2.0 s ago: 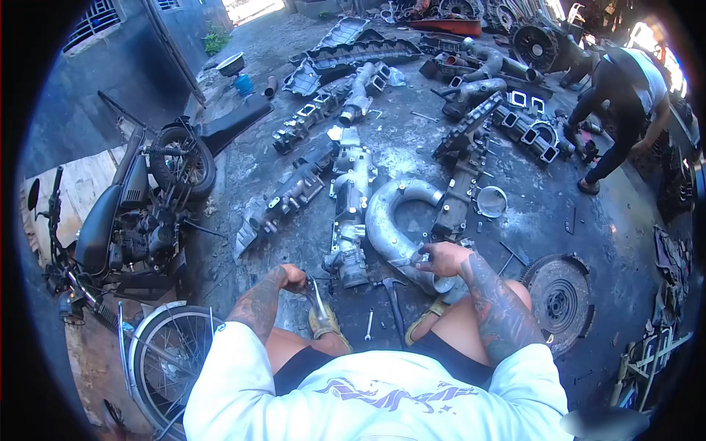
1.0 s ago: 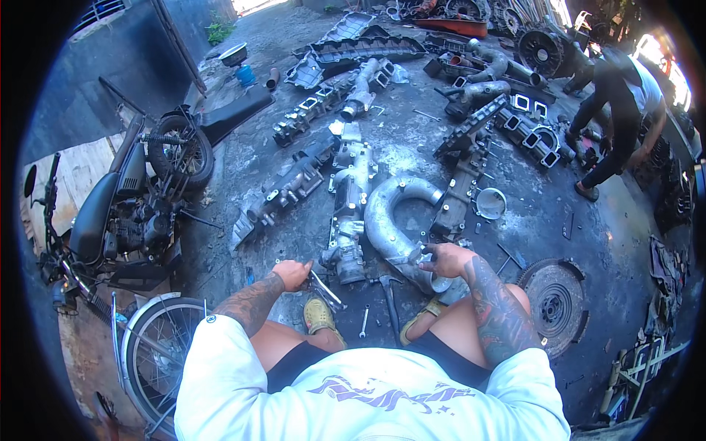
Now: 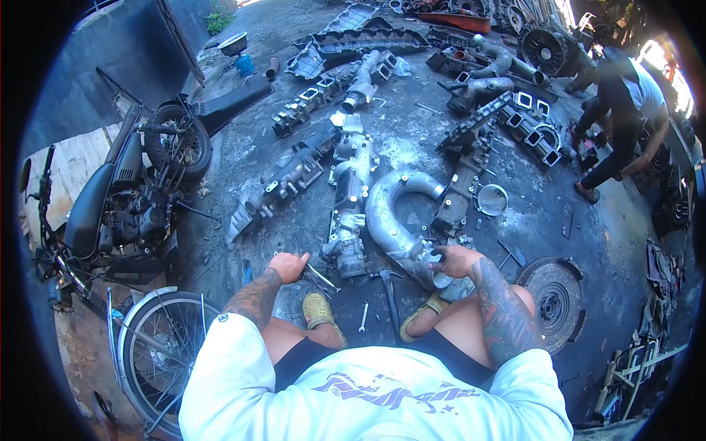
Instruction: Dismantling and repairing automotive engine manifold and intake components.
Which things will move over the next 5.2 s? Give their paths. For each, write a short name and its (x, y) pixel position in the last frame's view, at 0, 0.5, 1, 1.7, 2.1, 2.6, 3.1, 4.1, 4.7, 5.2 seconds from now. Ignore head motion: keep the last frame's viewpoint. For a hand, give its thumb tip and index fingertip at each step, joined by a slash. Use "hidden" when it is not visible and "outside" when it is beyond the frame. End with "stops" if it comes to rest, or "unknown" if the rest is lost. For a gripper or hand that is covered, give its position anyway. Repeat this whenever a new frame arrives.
metal pliers: (318, 277) (293, 244) (290, 241) (316, 295) (325, 247) (330, 246) (310, 246) (284, 251) (308, 303) (302, 300)
left hand: (298, 269)/(306, 258) (311, 255)/(306, 269) (296, 265)/(299, 244) (303, 264)/(307, 271) (296, 255)/(316, 254) (315, 257)/(298, 250) (313, 263)/(298, 262) (297, 270)/(295, 251) (305, 285)/(305, 287) (306, 284)/(306, 273)
right hand: (430, 266)/(436, 253) (430, 263)/(436, 251) (430, 265)/(435, 250) (425, 260)/(429, 247) (416, 262)/(422, 248) (427, 268)/(430, 254) (430, 267)/(433, 253) (430, 266)/(434, 253) (433, 267)/(439, 253) (426, 268)/(430, 253)

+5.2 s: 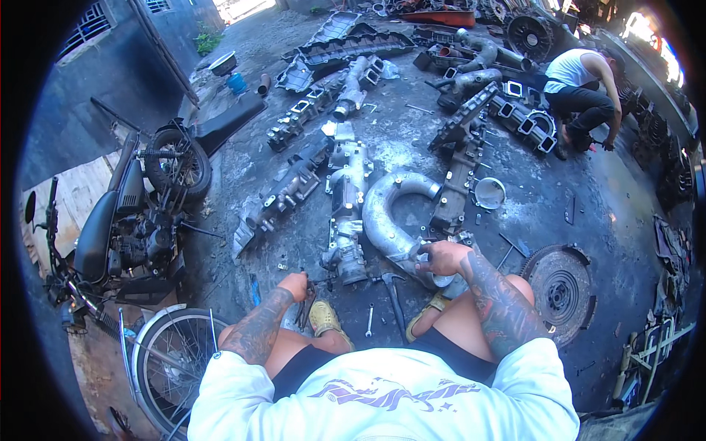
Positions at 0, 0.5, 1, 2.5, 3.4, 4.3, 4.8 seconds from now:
small dark valve part with stem: (329, 259) (329, 259) (329, 259) (324, 264) (313, 274) hidden hidden
left hand: (307, 293)/(307, 282) (309, 294)/(316, 287) (307, 295)/(307, 288) (322, 265)/(314, 247) (324, 271)/(325, 274) (284, 238)/(283, 234) (273, 242)/(278, 237)
right hand: (420, 268)/(424, 253) (424, 267)/(426, 254) (421, 265)/(426, 250) (427, 272)/(433, 257) (426, 271)/(433, 256) (370, 258)/(381, 257) (378, 264)/(386, 266)

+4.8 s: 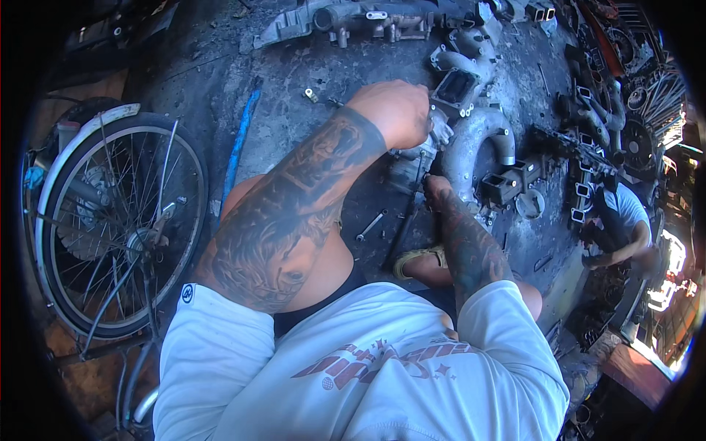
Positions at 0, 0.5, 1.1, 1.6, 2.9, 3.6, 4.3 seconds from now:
black-handled hammer: (406, 218) (406, 218) (406, 218) (406, 225) (457, 206) (449, 192) (465, 186)
small dark valve part with stem: hidden (419, 107) (404, 127) (417, 134) (396, 120) stops
left hand: (412, 116)/(412, 106) (426, 121)/(412, 90) (426, 133)/(422, 98) (436, 149)/(432, 117) (410, 130)/(400, 99) (408, 133)/(395, 107) (410, 132)/(394, 112)
right hand: (422, 177)/(424, 183) (414, 216)/(414, 220) (396, 240)/(400, 241) (399, 224)/(405, 227) (454, 209)/(467, 185) (449, 208)/(454, 192) (457, 198)/(469, 186)

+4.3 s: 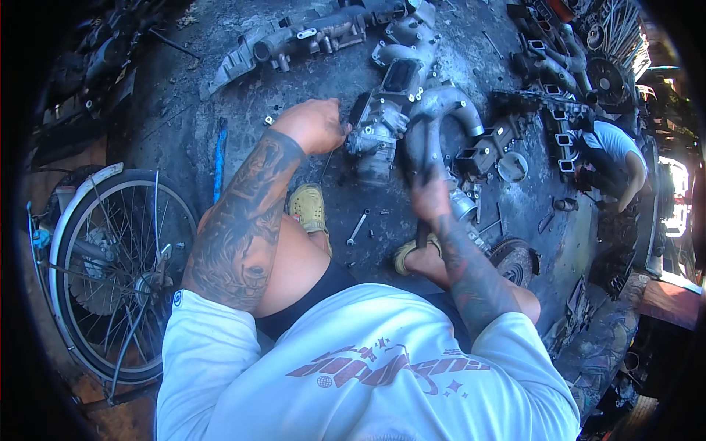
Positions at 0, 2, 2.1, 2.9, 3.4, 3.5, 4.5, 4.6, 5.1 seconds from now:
black-handled hammer: (428, 163) (415, 184) (421, 171) (395, 195) (397, 193) (405, 191) (417, 191) (435, 161) (412, 212)
small dark valve part with stem: (343, 118) (336, 126) (336, 127) (334, 128) (334, 129) (334, 128) (337, 127) (334, 131) (322, 133)
left hand: (347, 125)/(331, 113) (335, 135)/(327, 110) (337, 138)/(329, 112) (337, 138)/(324, 115) (335, 138)/(323, 115) (337, 139)/(325, 116) (340, 137)/(330, 112) (337, 138)/(327, 116) (326, 139)/(315, 118)
right hand: (422, 176)/(431, 162) (408, 207)/(421, 189) (413, 196)/(427, 180) (394, 211)/(402, 199) (389, 211)/(397, 199) (397, 207)/(406, 197) (411, 206)/(413, 201) (421, 182)/(425, 178) (413, 222)/(413, 230)

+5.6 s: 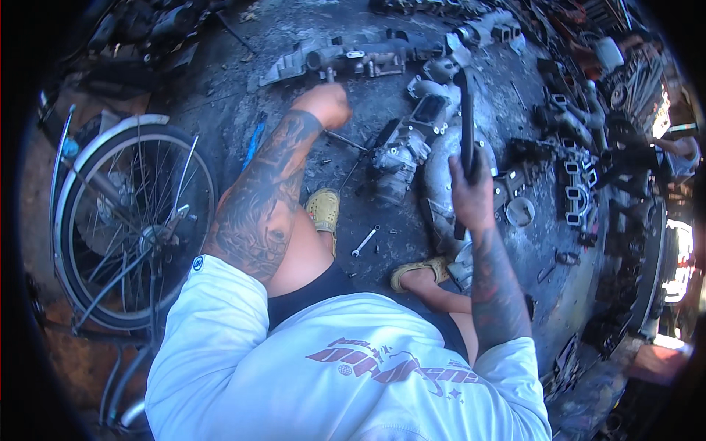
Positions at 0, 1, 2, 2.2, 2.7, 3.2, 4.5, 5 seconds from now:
black-handled hammer: (468, 135) (265, 25) (314, 64) (312, 54) (318, 44) (355, 24) (447, 248) (470, 271)
small dark valve part with stem: (330, 79) (177, 75) (188, 83) (182, 94) (211, 80) (203, 83) (408, 147) (440, 176)
left hand: (343, 107)/(339, 101) (178, 44)/(171, 26) (185, 58)/(195, 41) (174, 72)/(181, 56) (215, 56)/(229, 42) (212, 56)/(227, 38) (406, 155)/(410, 138) (439, 183)/(442, 165)
right hand: (452, 159)/(465, 152) (286, 57)/(300, 46) (341, 89)/(352, 80) (337, 105)/(346, 84) (345, 91)/(354, 77) (373, 60)/(386, 53) (445, 249)/(441, 260) (477, 256)/(470, 262)

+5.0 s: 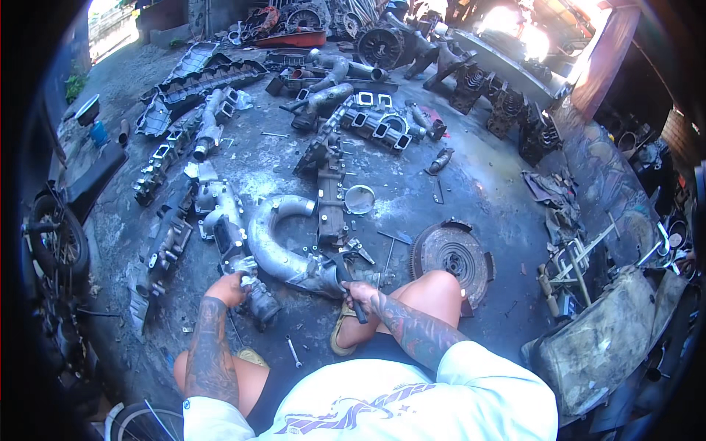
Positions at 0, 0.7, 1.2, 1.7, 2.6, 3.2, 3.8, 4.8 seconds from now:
small dark valve part with stem: (246, 282) (221, 313) (230, 302) (234, 302) (232, 302) (233, 300) (231, 300) (217, 299)
left hand: (248, 288)/(241, 274) (226, 318)/(217, 301) (234, 311)/(225, 295) (237, 311)/(228, 295) (239, 311)/(230, 293) (235, 306)/(228, 291) (235, 306)/(229, 291) (217, 303)/(218, 302)

